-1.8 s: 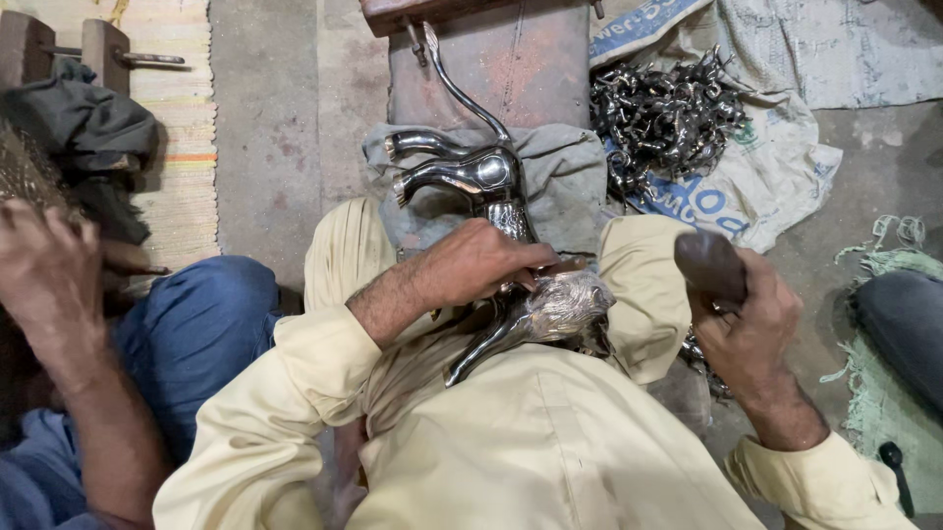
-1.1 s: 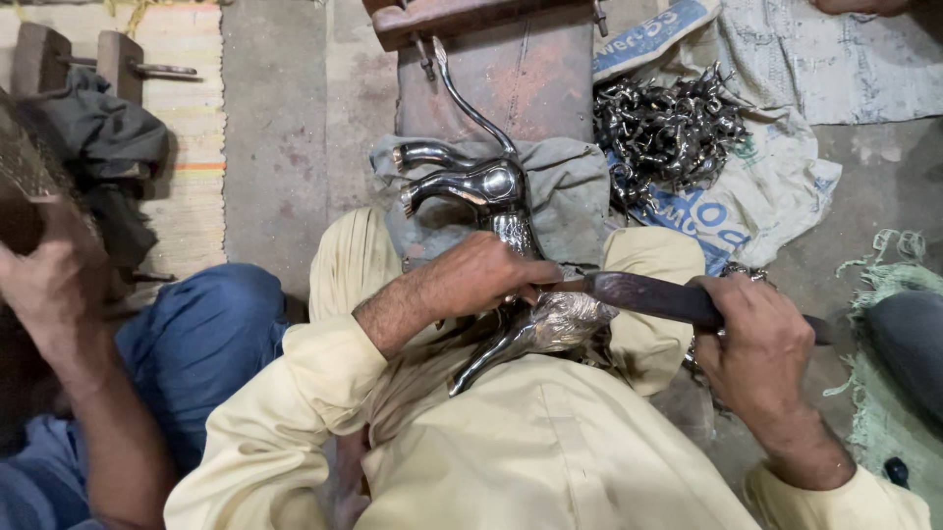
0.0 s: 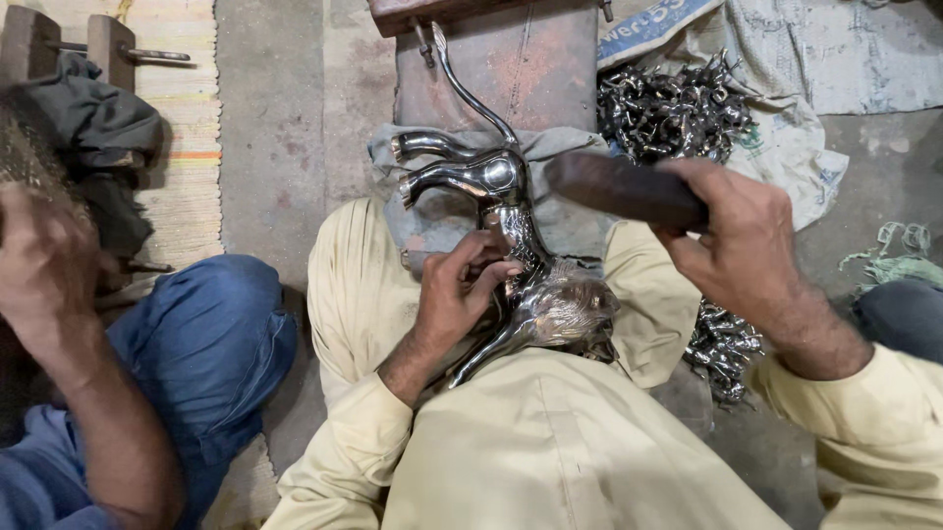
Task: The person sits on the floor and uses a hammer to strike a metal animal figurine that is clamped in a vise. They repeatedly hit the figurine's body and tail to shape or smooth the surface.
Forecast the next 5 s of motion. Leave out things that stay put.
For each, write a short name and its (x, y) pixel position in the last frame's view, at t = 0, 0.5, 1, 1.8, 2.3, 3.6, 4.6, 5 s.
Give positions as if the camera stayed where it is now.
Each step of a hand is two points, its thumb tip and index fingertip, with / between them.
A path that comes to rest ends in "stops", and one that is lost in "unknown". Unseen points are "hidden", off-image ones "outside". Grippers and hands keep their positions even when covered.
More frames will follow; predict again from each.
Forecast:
shiny metal lion figurine: (519, 243) (519, 243) (519, 243) (519, 243) (519, 243) (560, 253) (538, 245) (506, 259)
dark wooden mallet stick: (663, 199) (706, 224) (704, 239) (684, 241) (644, 312) (597, 324) (622, 300) (613, 296)
small chisel: (492, 247) (531, 263) (545, 254) (480, 243) (424, 230) (448, 265) (430, 252) (440, 255)
left hand: (508, 263)/(500, 244) (518, 278)/(537, 251) (531, 280)/(542, 244) (502, 263)/(492, 238) (457, 262)/(448, 237) (455, 285)/(445, 275) (439, 271)/(430, 264) (453, 269)/(441, 257)
right hand: (656, 214)/(653, 167) (691, 228)/(679, 190) (710, 255)/(713, 212) (691, 264)/(687, 221) (619, 308)/(618, 303) (589, 358)/(593, 313) (599, 344)/(591, 305) (592, 335)/(591, 307)

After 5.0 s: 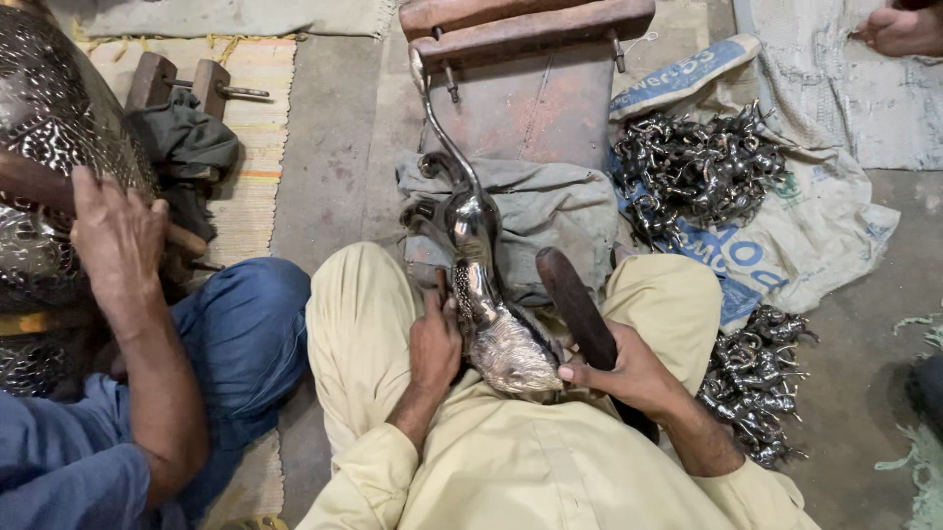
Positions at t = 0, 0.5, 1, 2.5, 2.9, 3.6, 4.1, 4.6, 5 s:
shiny metal lion figurine: (477, 287) (485, 283) (481, 273) (477, 284) (495, 314) stops
dark wooden mallet stick: (592, 336) (588, 331) (601, 324) (639, 329) (633, 316) (653, 267) (667, 280) (659, 257) (645, 231)
small chisel: (441, 286) (448, 284) (448, 272) (371, 225) (465, 243) (521, 271) (484, 244) (520, 258) (513, 263)
left hand: (450, 299)/(443, 288) (460, 297)/(452, 285) (456, 292)/(454, 287) (387, 236)/(387, 225) (486, 279)/(476, 253) (510, 294)/(512, 268) (499, 265)/(492, 242) (509, 287)/(509, 259) (508, 286)/(506, 260)
right hand: (565, 371)/(573, 345) (568, 379)/(564, 324) (577, 359)/(574, 327) (609, 338)/(610, 326) (619, 324)/(607, 303) (662, 283)/(648, 236) (666, 297)/(648, 251) (639, 279)/(656, 242) (657, 252)/(637, 209)

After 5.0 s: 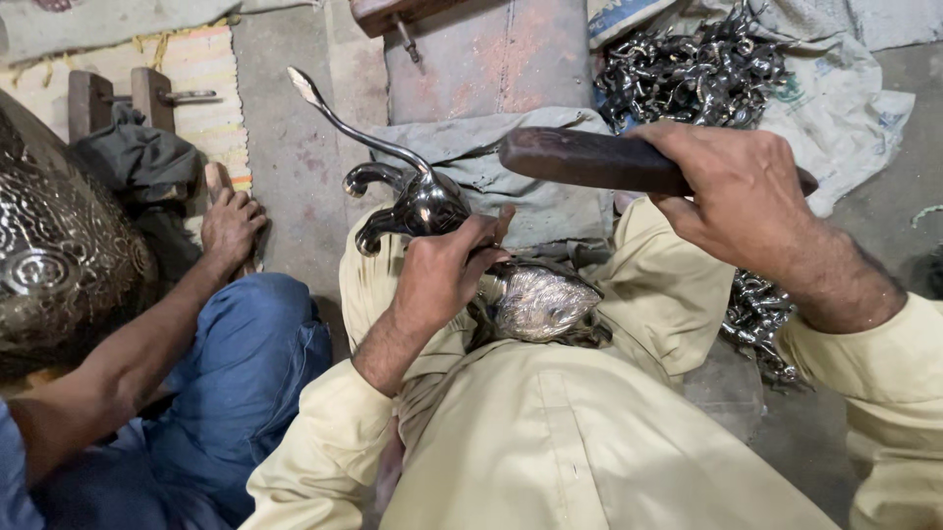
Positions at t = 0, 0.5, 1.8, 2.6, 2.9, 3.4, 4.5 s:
dark wooden mallet stick: (641, 165) (645, 162) (691, 236) (663, 259) (678, 272) (704, 254) (617, 130)
small chisel: (501, 227) (467, 235) (547, 250) (547, 251) (552, 257) (553, 234) (491, 222)
left hand: (501, 252)/(493, 225) (488, 247)/(471, 223) (519, 277)/(531, 248) (518, 278)/(531, 247) (522, 279)/(537, 255) (525, 268)/(537, 234) (500, 250)/(482, 225)
right hand: (658, 186)/(629, 141) (630, 168)/(607, 139) (673, 274)/(676, 230) (658, 279)/(675, 243) (656, 298)/(669, 262) (667, 271)/(684, 244) (637, 166)/(641, 121)

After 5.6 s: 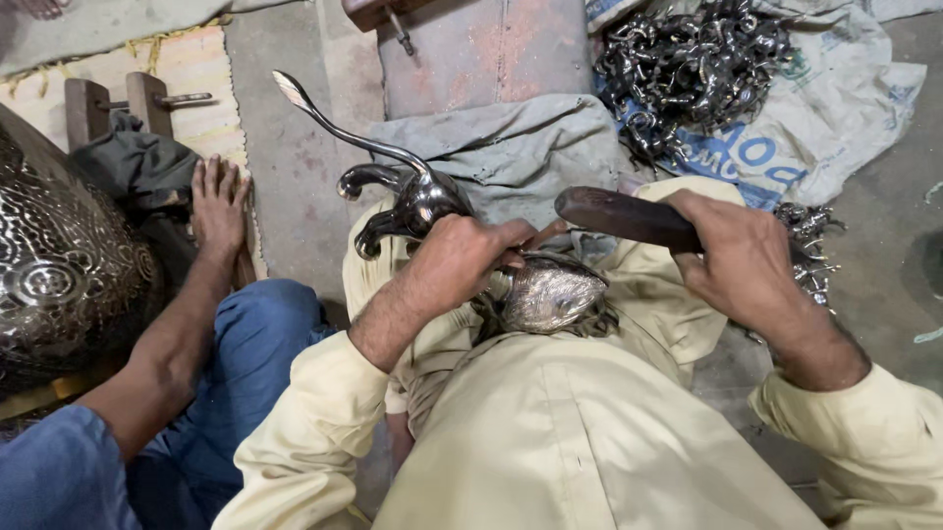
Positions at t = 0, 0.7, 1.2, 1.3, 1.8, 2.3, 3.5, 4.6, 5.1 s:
dark wooden mallet stick: (663, 225) (641, 139) (591, 135) (553, 138) (613, 160) (625, 167) (619, 117) (663, 109) (630, 116)
small chisel: (542, 236) (494, 229) (466, 243) (455, 246) (419, 252) (468, 209) (444, 221) (505, 204) (474, 205)
left hand: (521, 261)/(526, 241) (489, 250)/(489, 227) (478, 254)/(471, 239) (478, 256)/(466, 244) (453, 246)/(442, 233) (489, 234)/(464, 209) (471, 234)/(451, 214) (501, 233)/(493, 201) (486, 231)/(465, 207)
right hand: (679, 250)/(676, 206) (646, 168)/(638, 123) (599, 149)/(564, 115) (586, 148)/(551, 106) (610, 174)/(569, 142) (615, 190)/(607, 140) (598, 128)/(562, 106) (661, 120)/(625, 89) (634, 124)/(602, 84)

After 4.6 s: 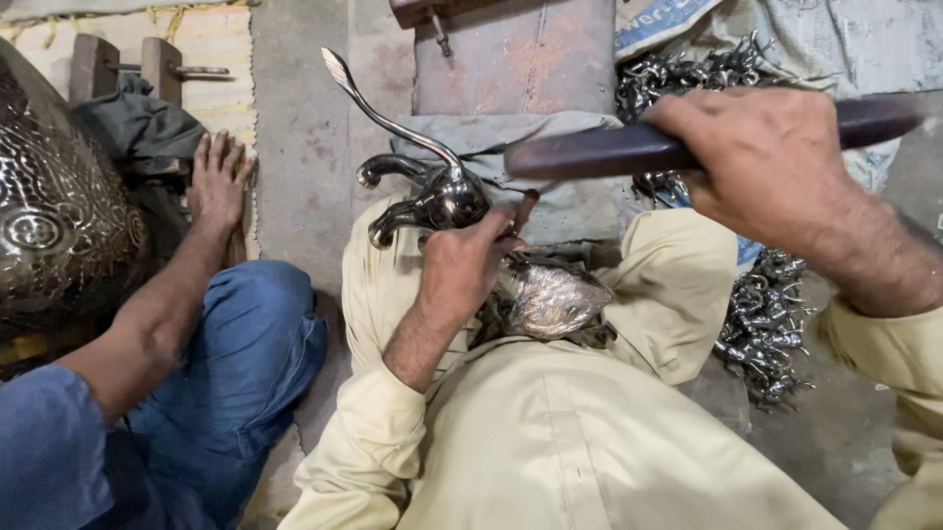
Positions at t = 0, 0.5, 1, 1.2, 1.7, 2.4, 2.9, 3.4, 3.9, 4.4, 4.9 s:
dark wooden mallet stick: (693, 141) (660, 143) (608, 138) (620, 146) (653, 146) (648, 138) (589, 134) (649, 140) (615, 164) (679, 179) (690, 176)
small chisel: (523, 212) (494, 209) (455, 253) (457, 254) (495, 231) (472, 220) (455, 256) (419, 250) (469, 242) (528, 220) (526, 217)
left hand: (514, 240)/(512, 208) (502, 236)/(486, 210) (487, 248)/(461, 234) (480, 250)/(454, 234) (503, 245)/(497, 222) (486, 241)/(472, 220) (481, 249)/(455, 235) (450, 246)/(431, 236) (488, 244)/(477, 229) (507, 241)/(517, 216) (511, 243)/(515, 216)
right hand: (689, 151)/(660, 118) (662, 151)/(640, 110) (572, 139)/(545, 125) (584, 153)/(552, 136) (653, 139)/(621, 128) (638, 139)/(610, 117) (545, 154)/(516, 136) (600, 168)/(575, 152) (610, 167)/(582, 140) (688, 194)/(670, 151) (676, 204)/(693, 167)

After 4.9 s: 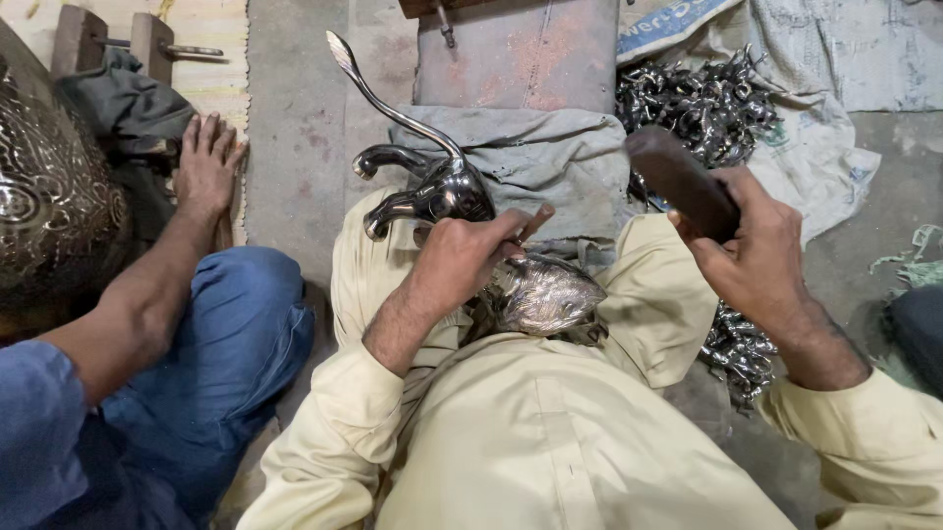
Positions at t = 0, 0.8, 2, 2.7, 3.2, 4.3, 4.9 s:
dark wooden mallet stick: (698, 194) (648, 189) (691, 215) (646, 280) (651, 293) (636, 323) (653, 237)
small chisel: (533, 225) (470, 231) (402, 236) (399, 216) (512, 223) (536, 265) (490, 267)
left hand: (517, 250)/(523, 224) (488, 250)/(469, 229) (440, 246)/(417, 222) (439, 244)/(419, 206) (504, 270)/(516, 231) (516, 275)/(541, 251) (492, 273)/(500, 253)
right hand: (683, 221)/(701, 185) (646, 201)/(651, 162) (659, 225)/(668, 205) (618, 268)/(624, 266) (632, 303)/(627, 281) (628, 337)/(632, 296) (644, 240)/(635, 212)

